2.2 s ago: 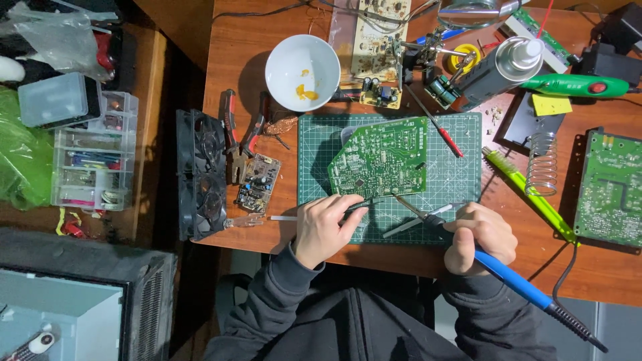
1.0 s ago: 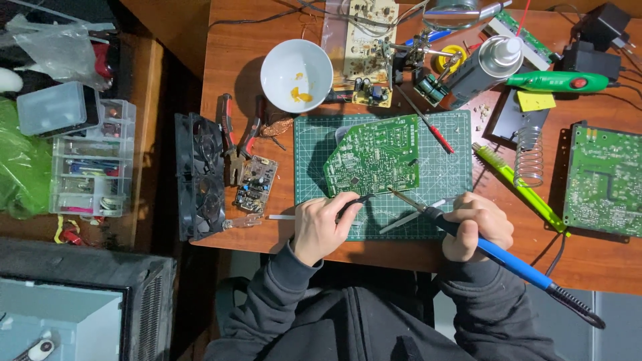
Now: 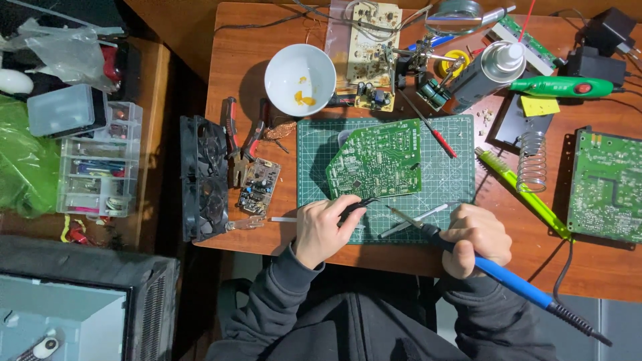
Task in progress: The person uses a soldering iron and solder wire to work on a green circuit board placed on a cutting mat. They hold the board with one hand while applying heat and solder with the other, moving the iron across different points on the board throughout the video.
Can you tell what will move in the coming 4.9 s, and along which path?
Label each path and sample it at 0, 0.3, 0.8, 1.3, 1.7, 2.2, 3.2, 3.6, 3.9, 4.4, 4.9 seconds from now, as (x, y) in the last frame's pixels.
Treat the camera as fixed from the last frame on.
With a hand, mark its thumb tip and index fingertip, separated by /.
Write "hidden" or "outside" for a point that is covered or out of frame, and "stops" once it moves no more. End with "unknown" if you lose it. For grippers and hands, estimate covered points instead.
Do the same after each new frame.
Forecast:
blue soldering iron: (492, 269) (480, 273) (492, 270) (494, 261) (479, 262) (486, 263) stops
black tweezers: (356, 206) (353, 204) (342, 198) (344, 201) (348, 203) stops
left hand: (361, 211)/(360, 202) (359, 207)/(357, 199) (351, 199)/(347, 194) (353, 204)/(340, 213) (358, 207)/(346, 211) stops
right hand: (459, 242)/(442, 241) (446, 249)/(431, 246) (474, 246)/(446, 237) (461, 223)/(447, 230) (450, 229)/(441, 237) (457, 226)/(446, 234) stops

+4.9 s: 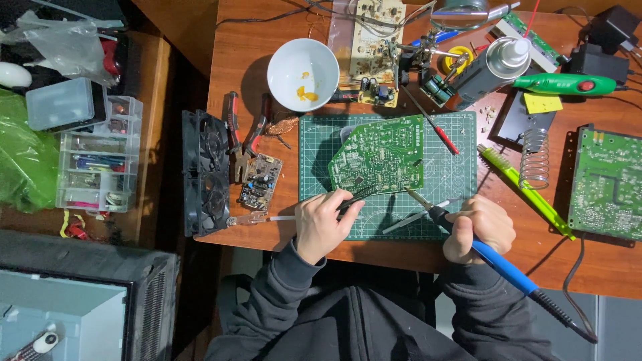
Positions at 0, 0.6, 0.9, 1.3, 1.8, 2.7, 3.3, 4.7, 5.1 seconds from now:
right hand: (463, 217)/(449, 226) (463, 215)/(451, 227) (463, 217)/(451, 226) (463, 216)/(450, 224) (457, 212)/(447, 224) (452, 207)/(444, 221) (454, 214)/(449, 230) (469, 221)/(456, 225) (465, 222)/(452, 227)

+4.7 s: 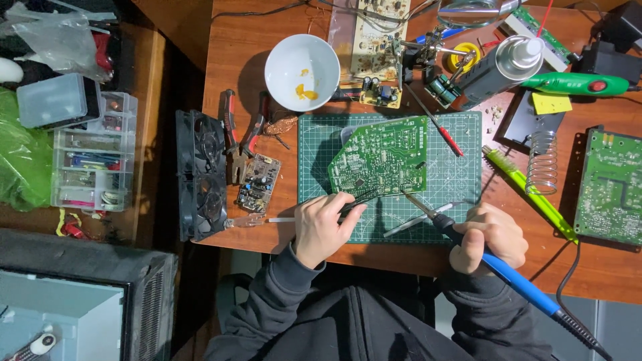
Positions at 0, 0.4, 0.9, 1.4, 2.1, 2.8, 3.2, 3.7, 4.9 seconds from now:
right hand: (473, 228)/(459, 231) (469, 229)/(455, 233) (468, 230)/(453, 235) (469, 231)/(454, 234) (454, 221)/(449, 233) (452, 217)/(450, 232) stops

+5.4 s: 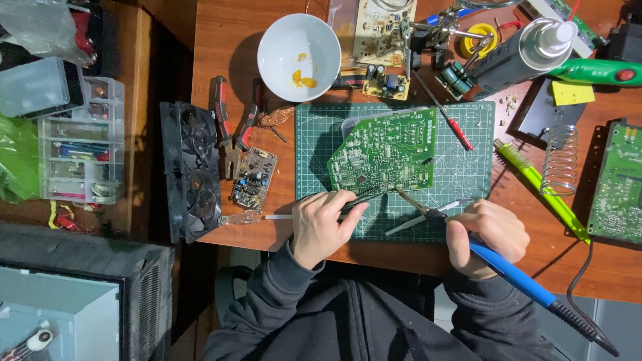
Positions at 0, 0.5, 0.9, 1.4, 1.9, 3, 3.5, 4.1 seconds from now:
right hand: (450, 217)/(450, 233) (458, 221)/(452, 229) (474, 231)/(466, 234) (473, 233)/(466, 235) (471, 231)/(464, 234) (447, 218)/(446, 233) stops

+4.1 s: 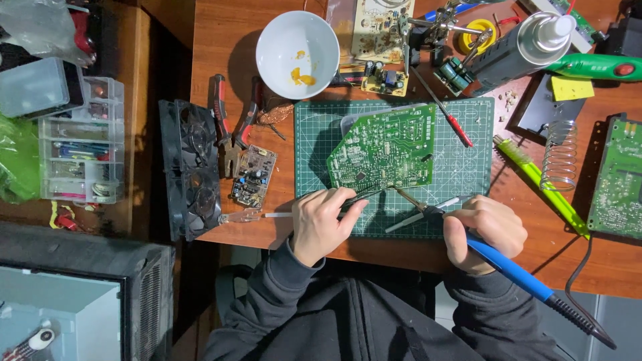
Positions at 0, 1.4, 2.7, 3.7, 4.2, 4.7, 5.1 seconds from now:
blue soldering iron: (498, 261) (496, 259) (493, 258) (504, 268) (508, 270) (513, 273) (513, 273)
right hand: (447, 214)/(447, 227) (447, 217)/(446, 225) (445, 218)/(441, 223) (479, 233)/(465, 234) (482, 232)/(466, 233) stops

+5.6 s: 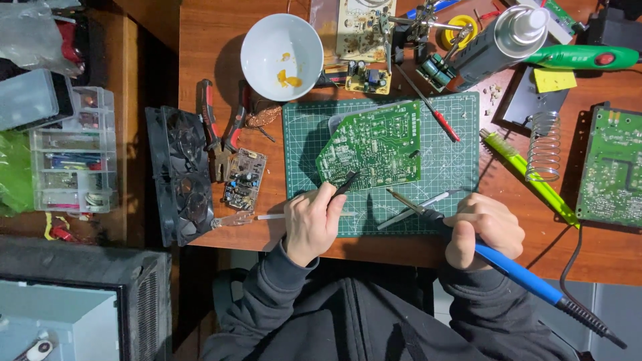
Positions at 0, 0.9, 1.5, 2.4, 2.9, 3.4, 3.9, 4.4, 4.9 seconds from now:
blue soldering iron: (498, 261) (500, 257) (495, 260) (500, 264) (519, 262) (518, 270) (519, 264) (519, 270) (514, 267)
black tweezers: (344, 187) (346, 188) (348, 187) (348, 199) hidden hidden hidden hidden hidden
left hand: (342, 198)/(334, 201) (338, 196)/(339, 193) (340, 196)/(342, 192) (351, 205)/(349, 199) (356, 221)/(363, 204) (387, 204)/(393, 193) (387, 199)/(393, 191) (390, 195)/(394, 181) (392, 195)/(396, 182)
right hand: (460, 219)/(450, 231) (466, 218)/(452, 226) (453, 216)/(445, 229) (467, 223)/(453, 225) (517, 239)/(487, 219) (518, 253)/(478, 227) (522, 244)/(481, 225) (513, 248)/(476, 226) (502, 238)/(471, 224)

